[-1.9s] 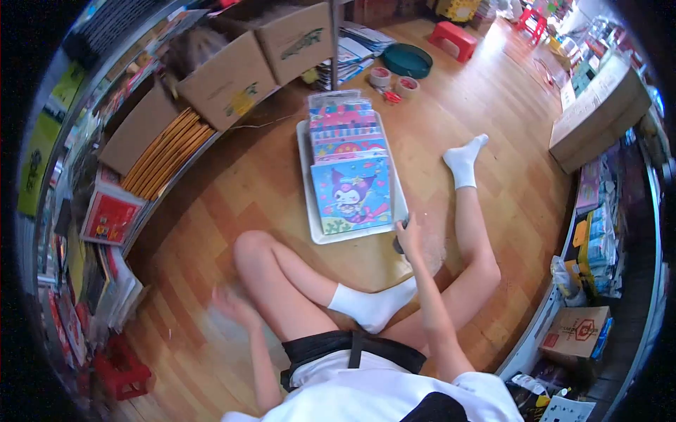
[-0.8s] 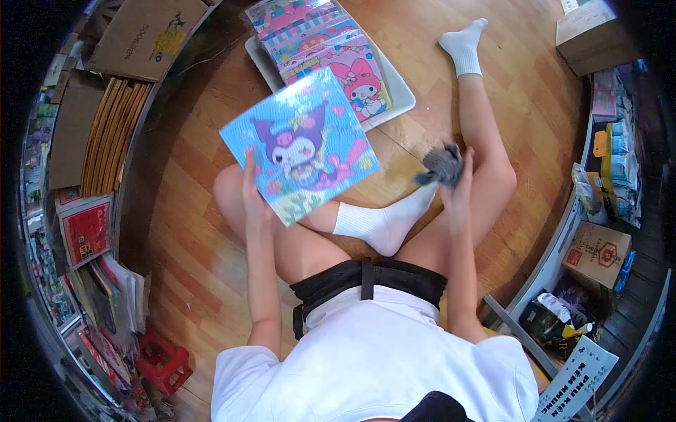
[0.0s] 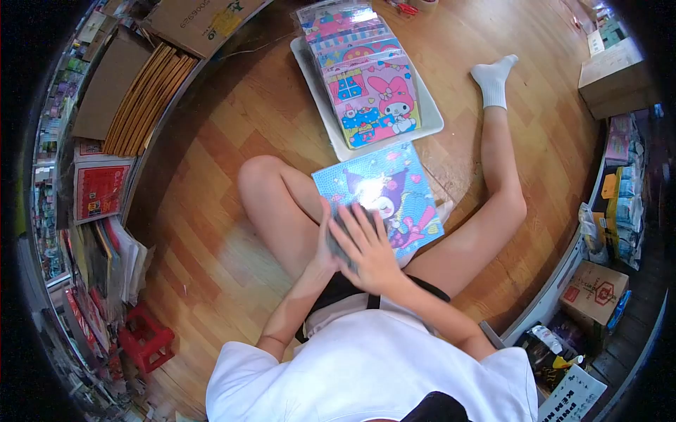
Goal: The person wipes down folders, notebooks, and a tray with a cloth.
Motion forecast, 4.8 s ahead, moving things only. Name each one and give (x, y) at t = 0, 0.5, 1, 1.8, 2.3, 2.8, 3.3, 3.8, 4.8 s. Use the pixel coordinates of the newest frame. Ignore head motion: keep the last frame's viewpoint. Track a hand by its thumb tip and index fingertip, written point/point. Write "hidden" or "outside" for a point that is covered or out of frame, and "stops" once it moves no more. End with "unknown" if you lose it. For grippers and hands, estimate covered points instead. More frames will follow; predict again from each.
gray cleaning cloth: (342, 234) (342, 212) (396, 167) (394, 161) (392, 190) (381, 209) (377, 192) (366, 172) (465, 205)
blue Kuromi mermaid picture canvas: (378, 205) (384, 203) (375, 212) (367, 204) (347, 185) (352, 176) (360, 180) (361, 186) (380, 186)
left hand: (318, 202)/(357, 193) (324, 202)/(354, 186) (334, 204)/(362, 194) (312, 192)/(348, 179) (288, 186)/(322, 167) (289, 183)/(320, 163) (297, 189)/(328, 167) (300, 196)/(334, 174) (295, 177)/(263, 156)
right hand: (341, 259)/(333, 221) (342, 232)/(336, 193) (393, 171)/(407, 138) (394, 168)/(399, 136) (395, 192)/(396, 160) (385, 213)/(379, 184) (382, 196)/(383, 162) (368, 185)/(376, 145) (458, 202)/(461, 180)

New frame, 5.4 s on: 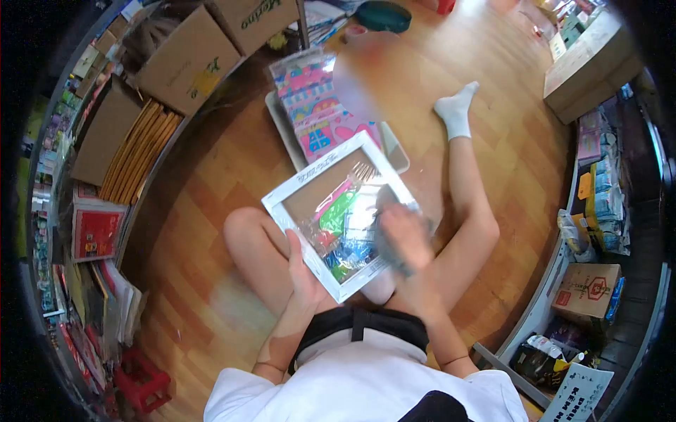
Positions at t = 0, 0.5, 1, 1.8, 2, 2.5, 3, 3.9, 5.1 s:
gray cleaning cloth: (393, 232) (380, 197) (371, 207) (318, 256) (368, 194) (380, 186) (395, 176) (354, 251) (348, 253)
blue Kuromi mermaid picture canvas: (340, 214) (317, 206) (319, 206) (348, 204) (337, 212) (342, 218) (350, 228) (325, 190) (320, 205)
left hand: (286, 232)/(324, 219) (263, 234)/(299, 210) (271, 233)/(304, 212) (279, 242)/(310, 219) (270, 234)/(312, 209) (278, 236)/(318, 214) (285, 237)/(329, 223) (259, 212)/(289, 192) (257, 218)/(295, 200)
right hand: (382, 253)/(380, 221) (371, 215)/(374, 172) (361, 230)/(358, 194) (312, 295)/(291, 263) (368, 214)/(367, 165) (377, 197)/(392, 151) (380, 195)/(397, 149) (352, 287)/(339, 251) (348, 281)/(333, 253)

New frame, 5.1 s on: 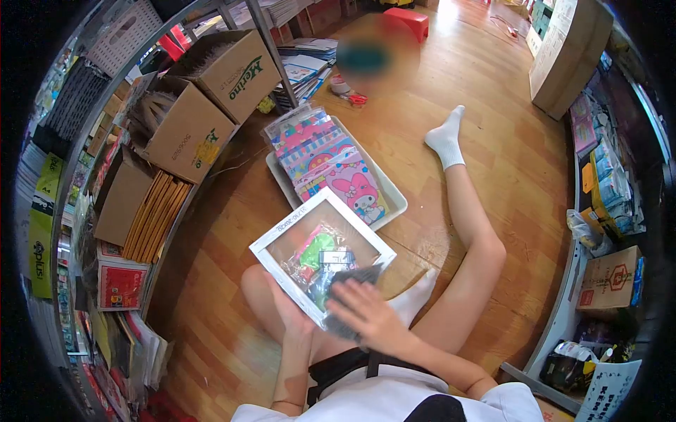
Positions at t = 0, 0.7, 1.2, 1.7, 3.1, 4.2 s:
gray cleaning cloth: (349, 298) (525, 245) (515, 271) (499, 271) (390, 241) (362, 276)
blue Kuromi mermaid picture canvas: (322, 256) (527, 203) (516, 226) (509, 226) stops
pink My Melody picture canvas with window: (346, 189) (346, 189) (346, 189) (344, 201) (358, 279) (353, 267)
left hand: (265, 274)/(297, 255) (346, 284)/(366, 276) (327, 258)/(334, 252) (324, 202)/(306, 190) (301, 274)/(340, 253) (287, 276)/(315, 250)
right hand: (353, 322)/(333, 299) (534, 230)/(533, 228) (525, 255)/(523, 259) (498, 264)/(509, 259) (381, 242)/(396, 211) (363, 282)/(359, 250)

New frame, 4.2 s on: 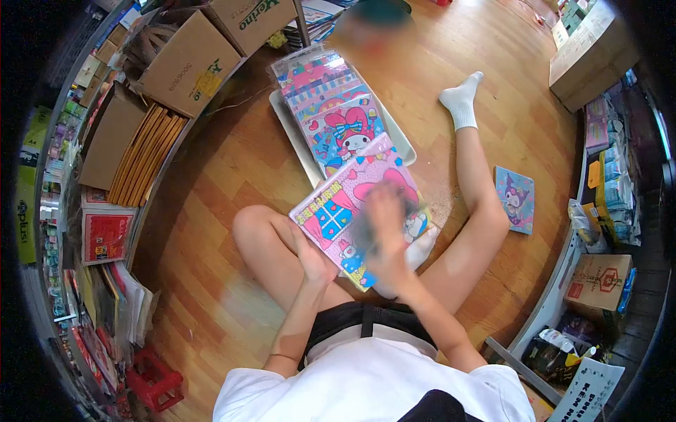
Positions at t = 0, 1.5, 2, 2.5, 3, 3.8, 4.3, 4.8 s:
gray cleaning cloth: (372, 224) (416, 206) (402, 274) (363, 255) (337, 282) (411, 188) (392, 189) (324, 263)
pink My Melody picture canvas with window: (359, 213) (343, 208) (346, 203) hidden hidden hidden hidden (356, 224)
left hand: (288, 217)/(321, 191) (269, 226)/(293, 202) (297, 225)/(313, 212) unknown
right hand: (371, 230)/(373, 194) (402, 206)/(420, 184) (385, 269)/(405, 245) (361, 268)/(358, 237) (338, 295)/(319, 270) (405, 196)/(413, 158) (395, 196)/(389, 163) (329, 285)/(301, 262)

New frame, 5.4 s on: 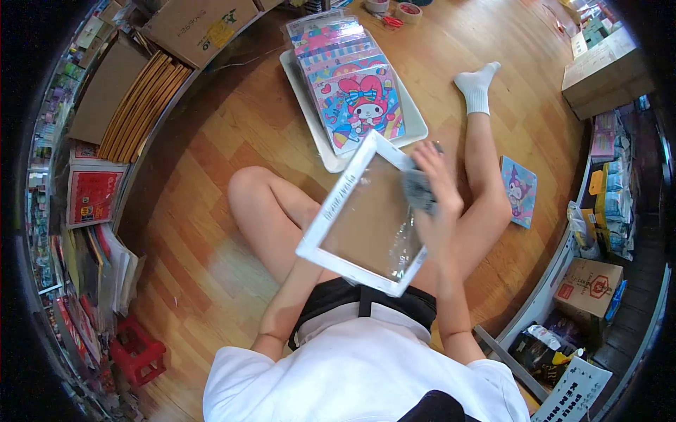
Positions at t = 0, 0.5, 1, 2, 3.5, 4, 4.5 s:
gray cleaning cloth: (420, 188) (423, 247) (487, 246) (518, 236) (408, 160) (391, 173) (379, 177)
pink My Melody picture canvas with window: (368, 214) (366, 202) (428, 187) (516, 191) (526, 189) stops
blue My Melody picture canvas with umbrella: (360, 109) (360, 109) (360, 109) (360, 109) (410, 177) (395, 193) (392, 181)
left hand: (311, 199)/(342, 192) (303, 199)/(332, 184) (348, 188)/(400, 172) (344, 165)/(357, 161) (365, 173)/(372, 158) (358, 201)/(367, 173) (341, 190)/(370, 177)
right hand: (418, 195)/(416, 154) (403, 264)/(402, 216) (484, 235)/(491, 224) (529, 220)/(530, 221) (360, 205)/(384, 145) (389, 209)/(395, 148) (368, 213)/(356, 172)

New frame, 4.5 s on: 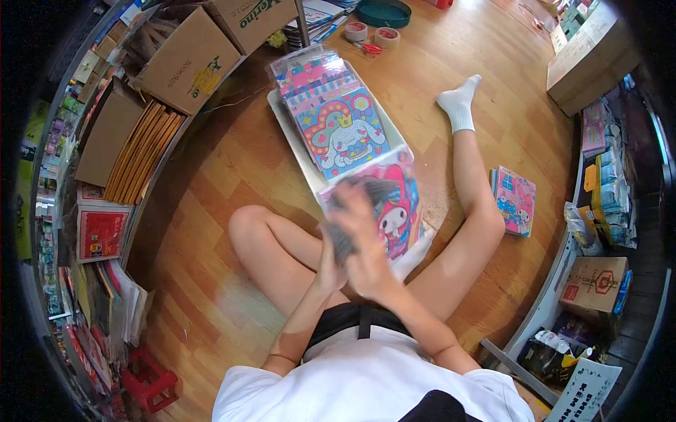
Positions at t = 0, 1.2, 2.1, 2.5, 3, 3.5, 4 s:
gray cleaning cloth: (356, 214) (408, 209) (377, 252) (361, 223) (379, 227) (389, 218) (397, 185)
blue My Melody picture canvas with umbrella: (375, 213) (340, 204) (325, 201) (305, 212) (327, 222) (334, 224) (360, 217)
left hand: (327, 227)/(355, 211) (279, 216)/(304, 193) (314, 210)/(322, 192) (288, 211)/(311, 190) (308, 220)/(333, 199) (309, 216)/(335, 195) (318, 199)/(345, 180)
right hand: (349, 247)/(333, 212) (401, 241)/(397, 202) (365, 254)/(367, 231) (348, 237)/(360, 197) (377, 232)/(378, 194) (378, 211)/(390, 171) (389, 183)/(414, 149)

